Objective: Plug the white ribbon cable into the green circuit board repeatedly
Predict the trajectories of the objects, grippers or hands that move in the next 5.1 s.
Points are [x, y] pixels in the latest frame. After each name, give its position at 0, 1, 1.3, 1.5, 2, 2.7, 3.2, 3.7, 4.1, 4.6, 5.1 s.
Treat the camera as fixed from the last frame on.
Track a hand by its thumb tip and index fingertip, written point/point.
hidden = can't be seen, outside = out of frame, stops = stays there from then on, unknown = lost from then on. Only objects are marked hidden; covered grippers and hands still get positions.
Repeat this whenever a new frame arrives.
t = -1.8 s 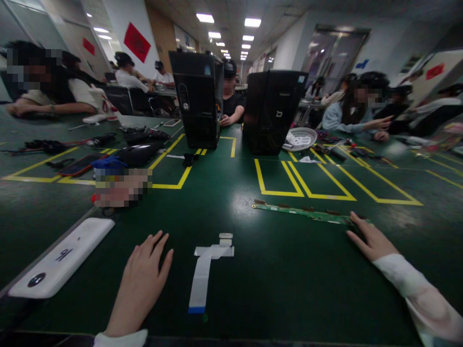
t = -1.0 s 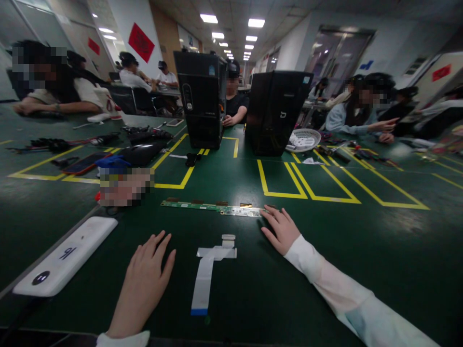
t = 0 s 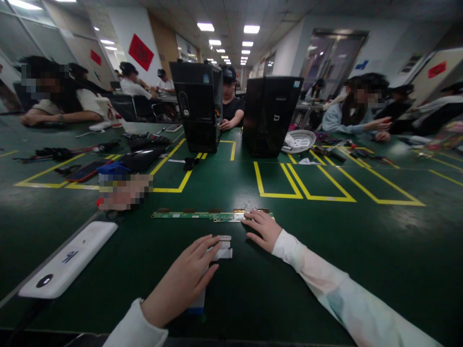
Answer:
long green circuit board: [213, 215] [211, 212] [211, 213] [211, 213] [211, 213] [211, 214] [212, 215] [211, 215] [210, 215] [212, 219] [273, 225]
white ribbon cable with blue tip: [203, 268] [219, 248] [219, 248] [219, 247] [219, 248] [219, 248] [220, 246] [219, 246] [220, 246] [225, 249] [290, 258]
left hand: [215, 266]/[224, 244] [242, 253]/[241, 232] [244, 254]/[241, 233] [244, 252]/[241, 232] [244, 251]/[243, 231] [245, 250]/[243, 231] [218, 243]/[220, 225] [174, 265]/[172, 245] [178, 254]/[177, 238] stops
right hand: [247, 234]/[241, 222] [248, 233]/[244, 221] [248, 233]/[244, 221] [248, 233]/[243, 221] [248, 235]/[244, 222] [248, 235]/[243, 222] [248, 234]/[243, 221] [249, 234]/[243, 221] [240, 251]/[230, 233] [242, 250]/[235, 232] [312, 262]/[300, 244]

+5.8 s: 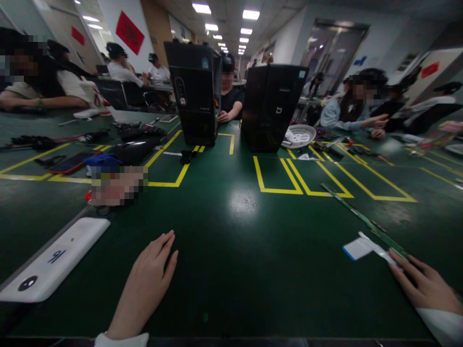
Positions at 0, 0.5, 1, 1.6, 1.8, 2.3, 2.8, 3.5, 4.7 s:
long green circuit board: [373, 227] [381, 221] [388, 217] [388, 217] [388, 217] [388, 217] [388, 217] [388, 217] [368, 225]
white ribbon cable with blue tip: [366, 245] [369, 236] [372, 228] [321, 216] [288, 212] [217, 241] [193, 275] [192, 271] [192, 271]

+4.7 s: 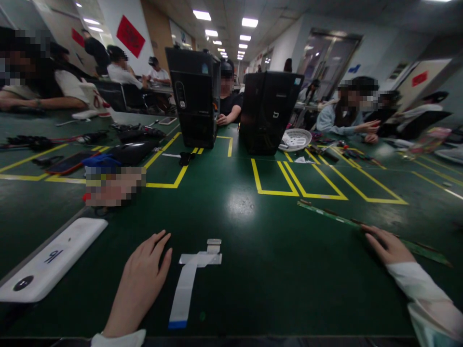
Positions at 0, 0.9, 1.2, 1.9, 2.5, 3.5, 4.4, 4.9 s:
long green circuit board: [360, 226] [310, 215] [257, 209] [224, 207] [218, 206] [221, 207] [217, 213] [216, 211]
white ribbon cable with blue tip: [189, 272] [189, 272] [189, 272] [189, 272] [189, 272] [189, 272] [214, 256] [218, 244]
left hand: [171, 251]/[168, 235] [172, 250]/[168, 234] [171, 250]/[167, 234] [172, 251]/[168, 235] [171, 251]/[167, 235] [195, 264]/[203, 243] [237, 256]/[240, 234] [243, 250]/[241, 229]
right hand: [365, 236]/[360, 226] [353, 227]/[356, 215] [307, 234]/[301, 215] [255, 223]/[249, 214] [251, 230]/[243, 216] [250, 230]/[245, 215] [249, 234]/[243, 219] [249, 235]/[243, 218]

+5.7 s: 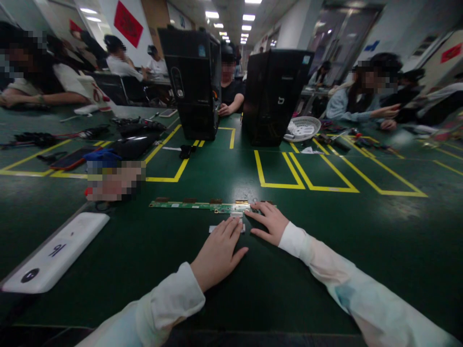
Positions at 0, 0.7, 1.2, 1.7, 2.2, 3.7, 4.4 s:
long green circuit board: [213, 206] [214, 204] [218, 209] [218, 210] [212, 211] [383, 232] hidden
white ribbon cable with blue tip: [219, 239] [220, 237] [221, 238] [220, 237] [219, 237] [376, 253] hidden
left hand: [248, 249]/[245, 224] [249, 250]/[244, 224] [225, 230]/[227, 214] [176, 262]/[174, 241] [186, 246]/[184, 228] stops
right hand: [250, 231]/[244, 212] [251, 233]/[245, 212] [252, 229]/[245, 212] [249, 232]/[241, 215] [241, 239]/[234, 219] [411, 276]/[397, 255] unknown

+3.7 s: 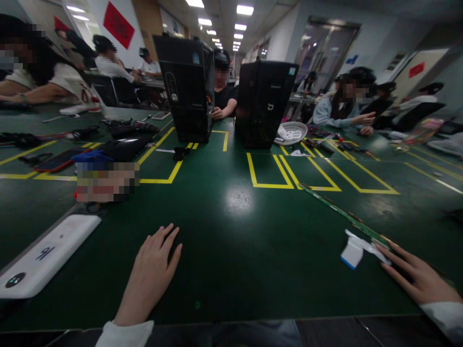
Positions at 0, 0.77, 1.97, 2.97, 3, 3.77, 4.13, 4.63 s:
long green circuit board: [360, 225] hidden [368, 201] [368, 201] [368, 201] [368, 201] [368, 204] [361, 214]
white ribbon cable with blue tip: [357, 246] hidden [315, 208] [185, 255] stops
left hand: [182, 247]/[178, 229] [182, 246]/[178, 228] [181, 246]/[178, 228] [186, 256]/[193, 241] stops

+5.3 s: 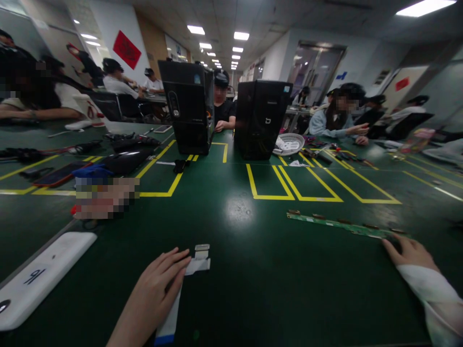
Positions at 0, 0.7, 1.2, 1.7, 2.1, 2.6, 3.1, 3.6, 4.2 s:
long green circuit board: [346, 227] [315, 222] [244, 220] [201, 227] [205, 226] [203, 218] [209, 214] [209, 212] [209, 210]
white ribbon cable with blue tip: [183, 276] [183, 276] [183, 276] [183, 276] [183, 276] [183, 276] [184, 277] [212, 252] [215, 244]
left hand: [185, 275]/[190, 258] [186, 276]/[191, 258] [186, 275]/[191, 258] [186, 274]/[192, 257] [186, 274]/[193, 257] [186, 273]/[192, 257] [197, 283]/[207, 258] [236, 249]/[237, 238] [238, 248]/[238, 230]
right hand: [384, 237]/[392, 235] [356, 231]/[361, 225] [288, 220]/[293, 210] [249, 231]/[257, 213] [253, 245]/[246, 228] [243, 235]/[238, 221] stops

